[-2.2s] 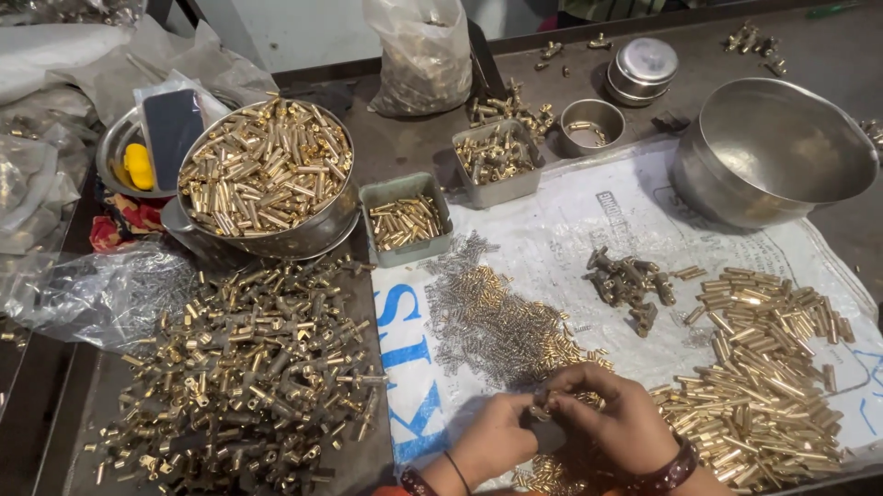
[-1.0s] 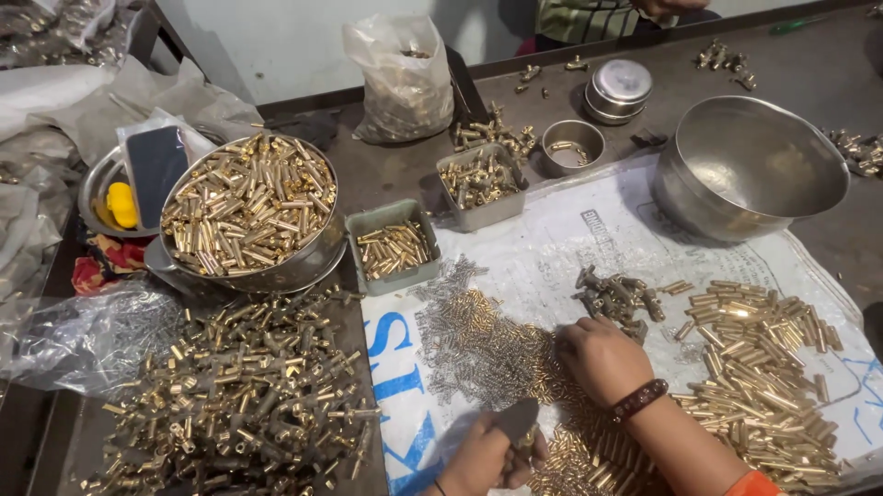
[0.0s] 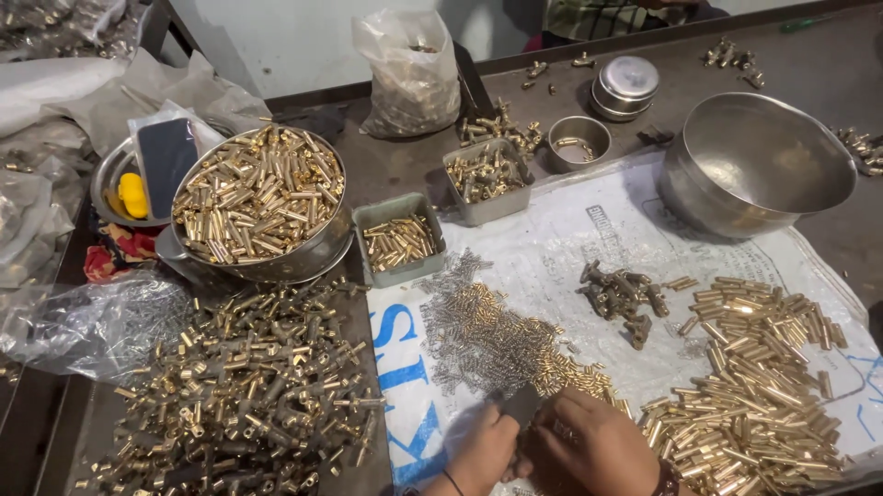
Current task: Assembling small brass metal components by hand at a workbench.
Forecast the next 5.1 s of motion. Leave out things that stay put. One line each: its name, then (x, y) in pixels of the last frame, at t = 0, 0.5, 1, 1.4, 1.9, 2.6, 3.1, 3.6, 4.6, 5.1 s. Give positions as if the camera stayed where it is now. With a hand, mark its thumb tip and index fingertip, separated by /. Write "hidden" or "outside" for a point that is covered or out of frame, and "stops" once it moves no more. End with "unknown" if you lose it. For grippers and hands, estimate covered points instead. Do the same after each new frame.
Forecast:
brass T-shaped fitting: (527, 424) (536, 420) (532, 427) (529, 433) (526, 440) (507, 412) (522, 438) hidden hidden (549, 428)
left hand: (519, 411)/(525, 429) (517, 398)/(528, 416) (522, 397)/(532, 422) (521, 399)/(533, 417) (526, 409)/(544, 424) (490, 370)/(535, 379) (522, 408)/(539, 392) (509, 397)/(503, 356) (543, 425)/(554, 407) (511, 428)/(508, 402)
right hand: (546, 434)/(546, 418) (555, 424)/(555, 410) (558, 432)/(544, 405) (548, 434)/(544, 411) (548, 430)/(551, 416) (634, 354)/(625, 336) (613, 374)/(611, 346) (554, 455)/(544, 441) (595, 407)/(589, 385) (589, 416)/(591, 404)

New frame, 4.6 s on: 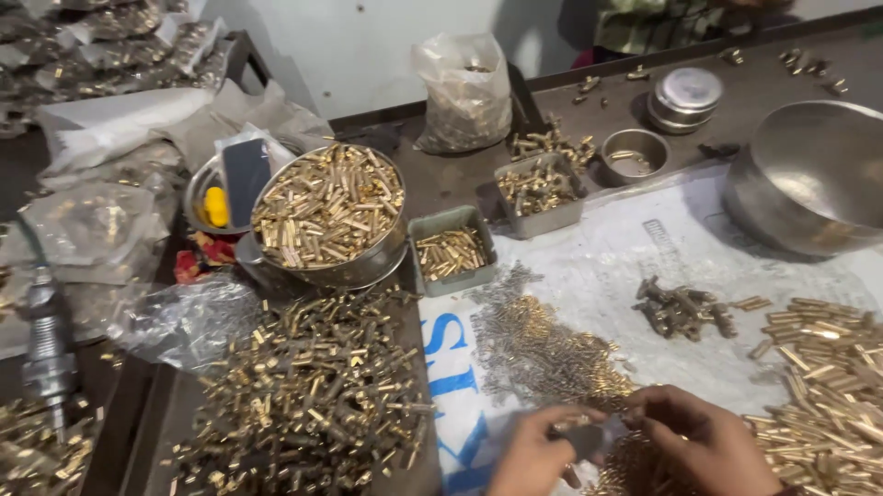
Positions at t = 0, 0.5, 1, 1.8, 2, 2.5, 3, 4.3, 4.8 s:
small bunch of brass valve fittings: hidden hidden hidden (500, 362) (500, 366) (501, 375) (538, 402) (558, 398) (565, 417)
left hand: (591, 436)/(602, 419) (558, 437)/(555, 411) (386, 363)/(384, 363) (486, 358)/(505, 322) (490, 356)/(506, 329) (480, 363)/(503, 341) (515, 361)/(544, 374) (537, 382)/(561, 368) (549, 401)/(568, 394)
right hand: (646, 423)/(640, 401) (640, 434)/(642, 422) (642, 427)/(642, 415) (647, 425)/(647, 411) (651, 427)/(644, 410) (649, 422)/(643, 405) (621, 453)/(607, 415) (615, 441)/(594, 417) (603, 419)/(586, 425)

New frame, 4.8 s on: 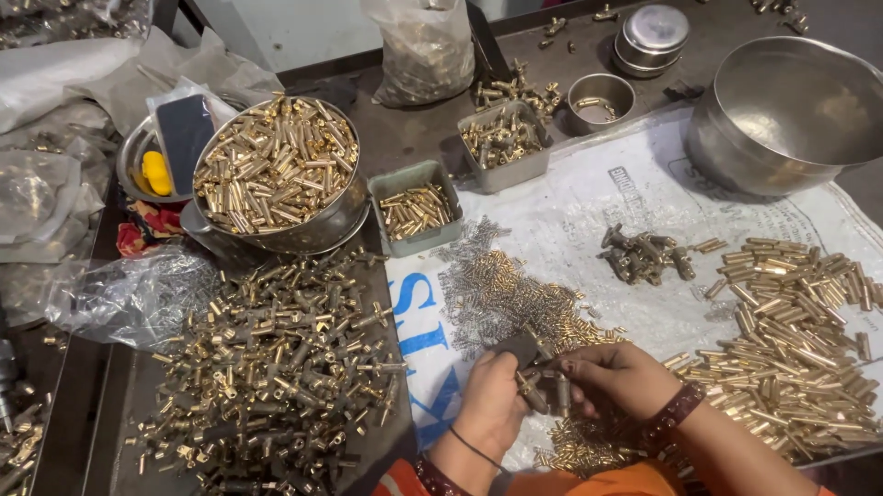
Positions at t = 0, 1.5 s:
right hand: (569, 368)/(553, 375) (594, 382)/(561, 367)

